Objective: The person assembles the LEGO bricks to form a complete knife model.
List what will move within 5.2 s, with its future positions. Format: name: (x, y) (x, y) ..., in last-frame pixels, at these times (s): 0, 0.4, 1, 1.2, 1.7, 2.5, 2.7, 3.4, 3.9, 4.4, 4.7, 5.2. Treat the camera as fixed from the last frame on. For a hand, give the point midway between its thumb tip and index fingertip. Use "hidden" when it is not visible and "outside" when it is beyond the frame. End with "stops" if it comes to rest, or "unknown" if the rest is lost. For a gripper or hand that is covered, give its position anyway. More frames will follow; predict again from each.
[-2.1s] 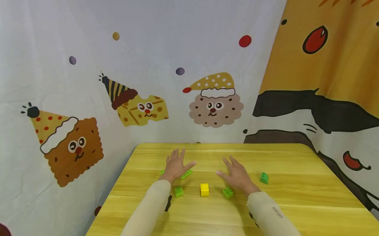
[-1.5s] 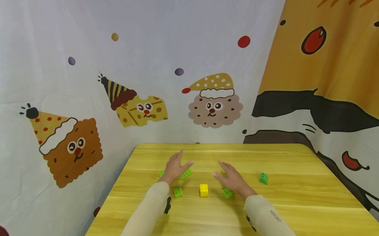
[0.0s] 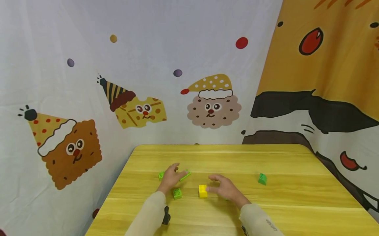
flat lime green 2x4 LEGO plate: (185, 174) (185, 174) (185, 174) (185, 174) (185, 174) (184, 174) (184, 174) (185, 171) (191, 173) (196, 179) (199, 183) (204, 186)
left hand: (184, 168) (183, 171) (183, 174) (183, 174) (183, 175) (182, 178) (182, 178) (184, 174) (189, 176) (194, 182) (198, 185) (202, 188)
right hand: (208, 183) (208, 186) (206, 187) (206, 187) (205, 190) (206, 191) (206, 191) (206, 192) stops

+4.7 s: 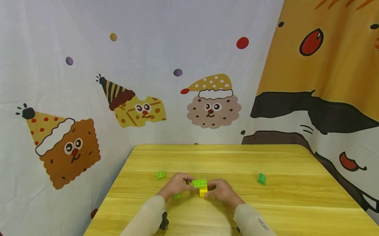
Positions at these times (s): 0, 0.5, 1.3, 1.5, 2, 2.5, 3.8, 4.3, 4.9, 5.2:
right hand: (206, 192) (206, 195) (208, 188) (208, 188) (209, 185) (209, 185) (211, 181) (224, 183) (229, 193) (230, 194)

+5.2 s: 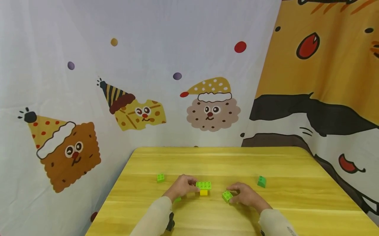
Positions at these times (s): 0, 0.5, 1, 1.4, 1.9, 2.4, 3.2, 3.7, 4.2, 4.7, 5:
lime green 2x2 LEGO brick: (227, 196) (225, 194) (224, 190) (221, 187) (217, 182) (209, 181) (203, 182) stops
right hand: (230, 196) (228, 195) (226, 191) (223, 186) (219, 183) (210, 182) (204, 185) (204, 186) (204, 185) (204, 185) (208, 185)

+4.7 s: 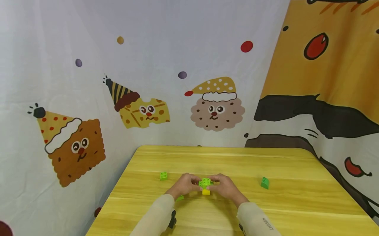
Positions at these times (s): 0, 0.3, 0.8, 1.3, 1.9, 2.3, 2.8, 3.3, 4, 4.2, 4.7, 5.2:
lime green 2x2 LEGO brick: (181, 197) (181, 197) (181, 197) (181, 197) (181, 197) (181, 197) (181, 197) (179, 194) (180, 194) (179, 194) (179, 191) (180, 186)
left hand: (204, 186) (204, 186) (204, 186) (201, 183) (189, 181) (183, 184) (179, 190) (179, 195) (179, 197) (179, 197) (179, 193) (179, 188)

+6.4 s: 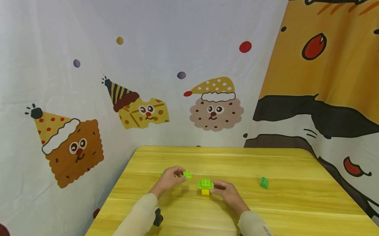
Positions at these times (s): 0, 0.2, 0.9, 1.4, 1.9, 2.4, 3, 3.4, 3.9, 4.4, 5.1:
lime green 2x2 LEGO brick: (187, 174) (189, 173) (197, 171) (201, 170) (203, 172) (205, 175) (205, 177) stops
left hand: (188, 176) (190, 175) (198, 172) (201, 172) (204, 173) (205, 176) (206, 179) stops

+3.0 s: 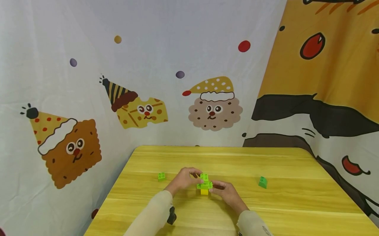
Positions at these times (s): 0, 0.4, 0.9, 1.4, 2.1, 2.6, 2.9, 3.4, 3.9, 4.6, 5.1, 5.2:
left hand: (205, 179) (205, 180) (205, 180) (206, 180) (205, 181) (205, 181) (205, 181) (206, 181) (206, 181) (206, 181) (198, 175) (195, 173)

